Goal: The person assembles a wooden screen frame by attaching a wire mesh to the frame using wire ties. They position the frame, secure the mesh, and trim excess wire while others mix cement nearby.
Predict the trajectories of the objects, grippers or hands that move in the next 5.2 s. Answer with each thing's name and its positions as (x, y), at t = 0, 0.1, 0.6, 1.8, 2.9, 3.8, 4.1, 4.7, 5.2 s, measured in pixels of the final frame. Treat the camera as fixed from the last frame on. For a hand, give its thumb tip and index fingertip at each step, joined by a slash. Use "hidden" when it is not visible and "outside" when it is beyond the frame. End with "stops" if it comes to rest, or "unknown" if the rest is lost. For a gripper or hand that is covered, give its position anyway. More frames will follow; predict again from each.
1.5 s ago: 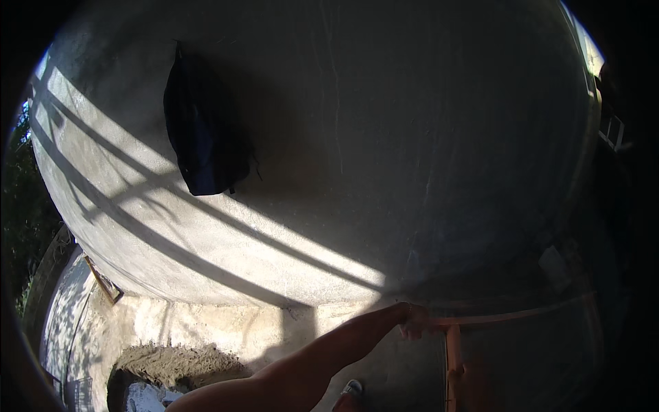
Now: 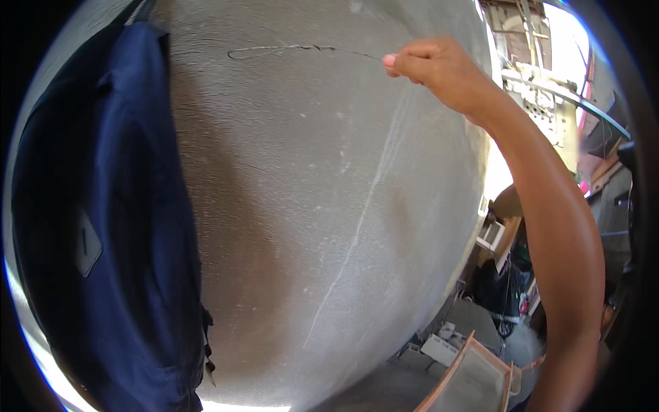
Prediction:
wooden frame with mesh screen: (474, 389) (473, 392) (472, 411) (460, 400) outside outside (459, 410) (457, 404) (458, 404)
long tie wire with looped end: (345, 50) (369, 66) outside outside hidden outside outside stops
right hand: (371, 53)/(385, 68) (413, 89)/(426, 104) outside outside outside outside outside stops

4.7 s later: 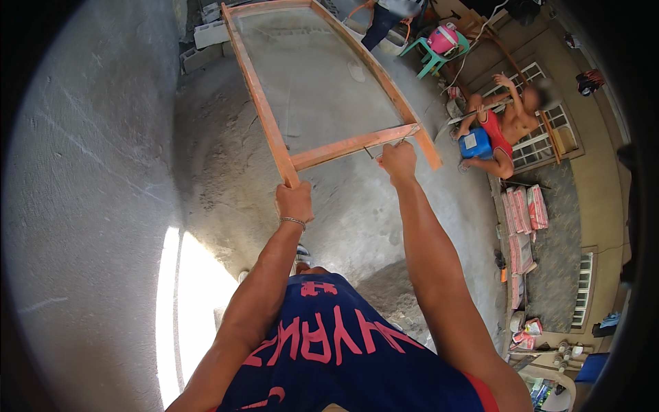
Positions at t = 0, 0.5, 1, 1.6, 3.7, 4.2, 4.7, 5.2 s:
wooden frame with mesh screen: (309, 77) (310, 75) (320, 72) (315, 83) (268, 22) (276, 14) (281, 6) (293, 14)
long tie wire with looped end: (406, 137) (406, 133) (405, 107) (430, 91) outside stops
left hand: (305, 183)/(298, 189) (316, 185)/(308, 191) (318, 193)/(312, 196) (305, 207)/(307, 215) (210, 8)/(217, 13) (210, 18)/(213, 24) (208, 21)/(220, 17) (235, 4)/(239, 4)
right hand: (387, 149)/(387, 152) (388, 145)/(387, 152) (379, 136)/(382, 139) (416, 123)/(424, 112) (278, 134)/(294, 124) (233, 33)/(244, 32) (232, 26)/(243, 26) outside

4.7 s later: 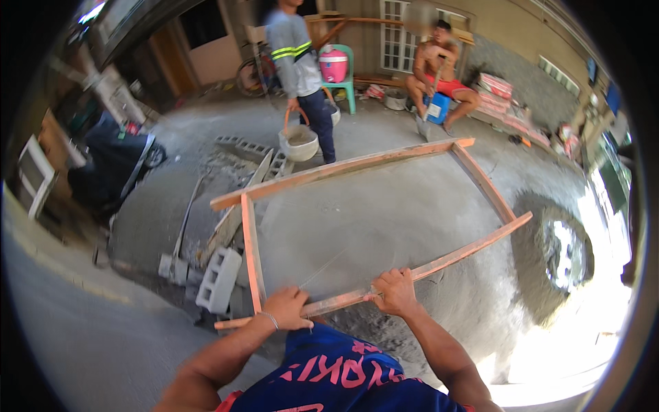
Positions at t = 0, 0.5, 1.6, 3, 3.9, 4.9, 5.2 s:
wooden frame with mesh screen: (366, 221) (367, 207) (352, 211) (301, 214) (330, 219) (335, 224) (335, 225)
long tie wire with looped end: (207, 135) (207, 135) (207, 135) hidden (292, 219) stops
left hand: (313, 324)/(304, 303) (275, 269)/(275, 261) (291, 256)/(288, 247) (280, 281)/(280, 273) (273, 276)/(279, 265) (283, 272)/(284, 264) (282, 270)/(285, 263)
right hand: (367, 299)/(376, 286) (322, 237)/(341, 221) (322, 291)/(325, 291) (299, 298)/(305, 298) (272, 276)/(276, 276) (277, 283)/(281, 276) (281, 283)/(274, 281)

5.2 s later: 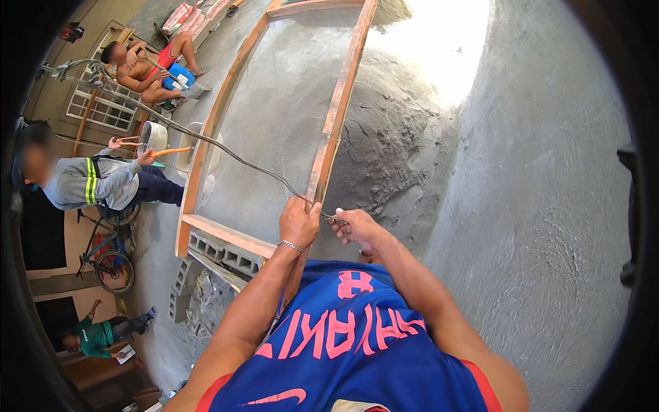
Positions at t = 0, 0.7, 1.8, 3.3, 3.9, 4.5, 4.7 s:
wooden frame with mesh screen: (273, 118) (286, 118) (294, 117) (255, 118) stops
long tie wire with looped end: (257, 168) (251, 180) (253, 188) (263, 187) (257, 194) (245, 198) (205, 234)
left hand: (319, 205)/(310, 203) (322, 211)/(313, 204) (318, 212)/(309, 207) (388, 194)/(375, 196) (403, 163)/(385, 171) (396, 185)/(374, 197) (399, 191)/(376, 205)
right hand: (335, 214)/(331, 224) (339, 223)/(345, 236) (339, 227)/(345, 236) (389, 199)/(396, 217) (401, 184)/(406, 197) (407, 205)/(387, 213) (384, 222)/(381, 225)

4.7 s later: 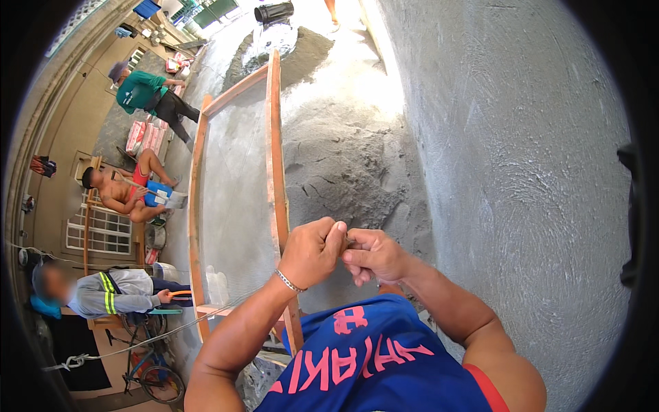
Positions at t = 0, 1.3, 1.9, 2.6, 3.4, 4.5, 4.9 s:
long tie wire with looped end: (216, 313) (233, 276) (217, 304) (216, 306) (213, 296) (289, 223) (213, 323)
left hand: (342, 223)/(333, 241) (349, 265)/(342, 266) (327, 264)/(326, 257) (311, 250)/(314, 252) (300, 232)/(297, 232) (286, 237)/(291, 237) (284, 257)/(289, 255)
right hand: (345, 251)/(345, 255) (349, 250)/(361, 271) (330, 260)/(347, 269) (320, 251)/(340, 254) (322, 223)/(323, 261) (334, 220)/(318, 232) (335, 238)/(315, 275)

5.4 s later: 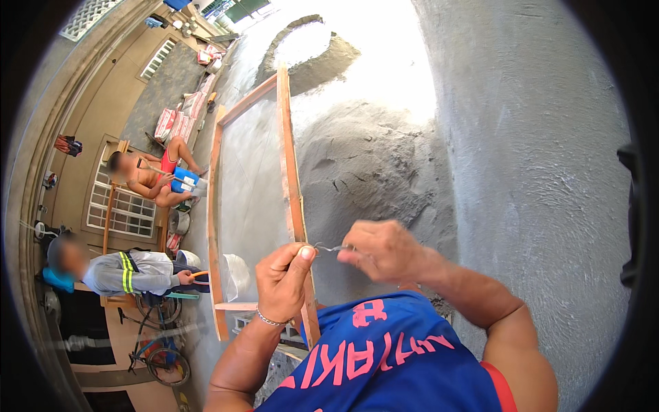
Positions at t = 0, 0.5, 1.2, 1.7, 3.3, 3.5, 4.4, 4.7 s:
long tie wire with looped end: (324, 248) (321, 252) (208, 318) (329, 251) (277, 223) (275, 220) (272, 231) (336, 185)
left hand: (307, 247)/(315, 252) (312, 256)/(315, 256) (317, 252)/(315, 281) (327, 252)/(320, 275) (346, 225)/(340, 242) (335, 232)/(334, 247) (349, 247)/(346, 258) (344, 252)/(329, 252)
right hand: (343, 254)/(350, 253) (332, 249)/(334, 268) (346, 261)/(356, 251) (347, 258)/(349, 248) (364, 239)/(366, 234) (358, 245)/(362, 240) (370, 245)/(374, 246) (367, 244)/(367, 248)

